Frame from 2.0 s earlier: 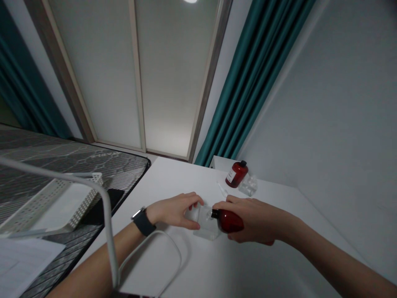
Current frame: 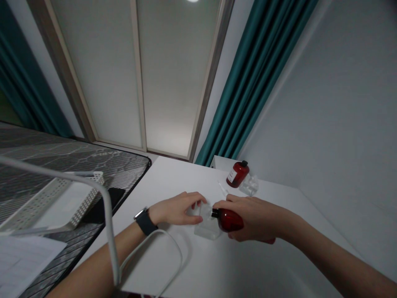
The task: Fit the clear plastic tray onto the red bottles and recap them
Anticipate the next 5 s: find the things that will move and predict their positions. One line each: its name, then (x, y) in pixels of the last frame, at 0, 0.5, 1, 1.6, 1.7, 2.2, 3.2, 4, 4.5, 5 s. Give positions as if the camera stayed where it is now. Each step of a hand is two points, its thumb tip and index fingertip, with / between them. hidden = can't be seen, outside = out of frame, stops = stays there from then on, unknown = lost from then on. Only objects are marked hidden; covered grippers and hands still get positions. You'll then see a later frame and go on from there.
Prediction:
large red bottle with white label: (231, 220) (232, 218) (232, 217) (219, 180) (212, 178) (205, 177) stops
clear square dispenser bottle: (207, 222) (206, 222) (206, 222) (205, 219) (206, 218) (205, 218) (207, 213) (208, 211) stops
left hand: (201, 222)/(207, 207) (201, 235)/(209, 208) (201, 237)/(209, 208) (198, 233)/(204, 211) (197, 233)/(204, 210) (197, 232)/(202, 210) (196, 221)/(198, 208) (196, 219)/(201, 197) (202, 219)/(207, 198) (199, 215)/(205, 196)

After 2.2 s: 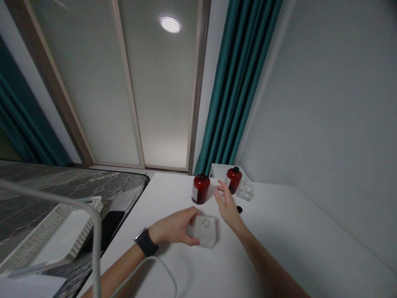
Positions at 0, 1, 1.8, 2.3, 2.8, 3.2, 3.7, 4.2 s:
clear square dispenser bottle: (203, 230) (205, 224) (206, 222) (206, 222) (208, 222) (208, 221) (208, 222) (208, 225)
white pump head with tube: (222, 198) (222, 198) (222, 198) (222, 198) (222, 198) (221, 199) (225, 195) (213, 211)
left hand: (197, 245)/(201, 222) (195, 234)/(197, 220) (196, 232)/(198, 209) (201, 231)/(204, 209) (198, 227)/(202, 207) (198, 227)/(203, 208) (199, 227)/(203, 206) (196, 213)/(199, 207)
right hand: (214, 194)/(216, 182) (217, 226)/(216, 207) (212, 231)/(214, 206) (219, 232)/(212, 210) (226, 202)/(223, 196) (225, 205)/(223, 201) (231, 200)/(228, 197) (216, 213)/(213, 208)

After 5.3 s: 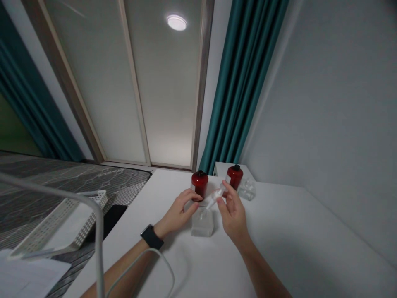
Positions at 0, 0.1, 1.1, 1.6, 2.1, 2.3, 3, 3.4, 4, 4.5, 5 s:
white pump head with tube: (215, 196) (209, 202) (204, 206) stops
left hand: (200, 203)/(204, 203) (202, 217)/(204, 208) (198, 226)/(201, 208) (198, 226)/(202, 207) (198, 227)/(201, 207) (198, 227)/(201, 207) (199, 228)/(201, 208) (199, 228)/(201, 208) (199, 226)/(201, 207) (198, 223)/(201, 204) (199, 221)/(201, 204)
right hand: (217, 199)/(219, 183) (212, 202)/(211, 188) (205, 212)/(206, 189) (214, 211)/(210, 187) (212, 216)/(206, 190) (206, 214)/(205, 190) (203, 213)/(202, 193) (205, 212)/(203, 194) (204, 212)/(203, 195) (237, 198)/(230, 191) (234, 207)/(234, 204)

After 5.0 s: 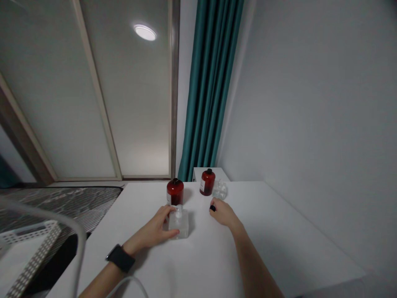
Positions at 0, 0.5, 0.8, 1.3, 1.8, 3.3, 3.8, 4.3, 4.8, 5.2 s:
small black bottle cap: (213, 208) (196, 193) (182, 173) (173, 170) (174, 173) (175, 175) (175, 176) stops
left hand: (176, 231)/(178, 213) (165, 194)/(166, 188) (173, 194)/(173, 172) (175, 195)/(176, 186) (177, 196)/(174, 189) stops
right hand: (210, 210)/(210, 207) (196, 194)/(197, 195) (185, 178)/(186, 179) (178, 180)/(175, 179) (181, 184)/(177, 183) (178, 186)/(175, 183) (178, 186)/(174, 185) (178, 186)/(177, 184) (179, 186)/(174, 185) (179, 188)/(177, 188)

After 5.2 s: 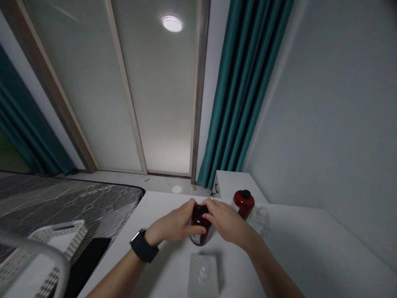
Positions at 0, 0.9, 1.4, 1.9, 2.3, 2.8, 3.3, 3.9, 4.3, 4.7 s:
large red bottle with white label: (201, 225) (202, 223) (203, 221) (193, 210) (193, 210) (167, 202) (149, 193) (149, 193) (151, 193) (152, 192)
red bottle with white label: (243, 204) (241, 206) (236, 207) (213, 216) (211, 214) (183, 204) (166, 195) (165, 194) (168, 194) (169, 194)
small black bottle cap: (203, 209) (203, 209) (202, 205) (194, 197) (192, 196) (167, 188) (149, 180) stops
left hand: (205, 229)/(196, 216) (205, 212)/(210, 206) (204, 208)/(206, 204) (196, 199)/(197, 196) (194, 198)/(194, 197) (167, 190)/(168, 190) (150, 181)/(151, 180) (147, 183)/(149, 173) (150, 212)/(146, 194) (150, 209)/(147, 198)
right hand: (205, 214)/(202, 212) (243, 191)/(237, 185) (239, 194)/(237, 194) (214, 203)/(210, 202) (213, 202)/(207, 200) (184, 192)/(180, 191) (165, 184)/(162, 182) (168, 180)/(165, 174) (179, 202)/(176, 186) (174, 210)/(174, 190)

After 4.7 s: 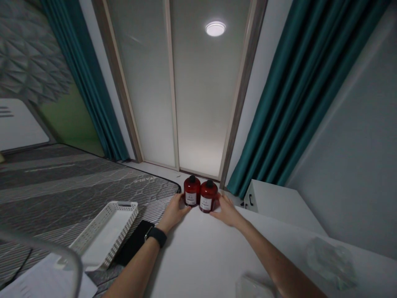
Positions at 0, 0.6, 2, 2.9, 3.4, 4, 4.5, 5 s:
clear square dispenser bottle: (254, 287) (254, 287) (254, 287) outside outside outside outside outside
white pump head with tube: outside outside outside (259, 288) (265, 291) outside outside (270, 296)
left hand: (190, 207)/(188, 196) (187, 204)/(185, 193) (188, 200)/(186, 195) outside/(266, 280) outside/(268, 293) outside/(266, 283) outside/(269, 289) outside/(270, 288)
right hand: (212, 213)/(212, 193) (209, 209)/(207, 193) (221, 210)/(223, 187) (277, 278)/(262, 264) outside/(266, 286) (269, 293)/(255, 269) outside/(260, 277) outside/(267, 269)

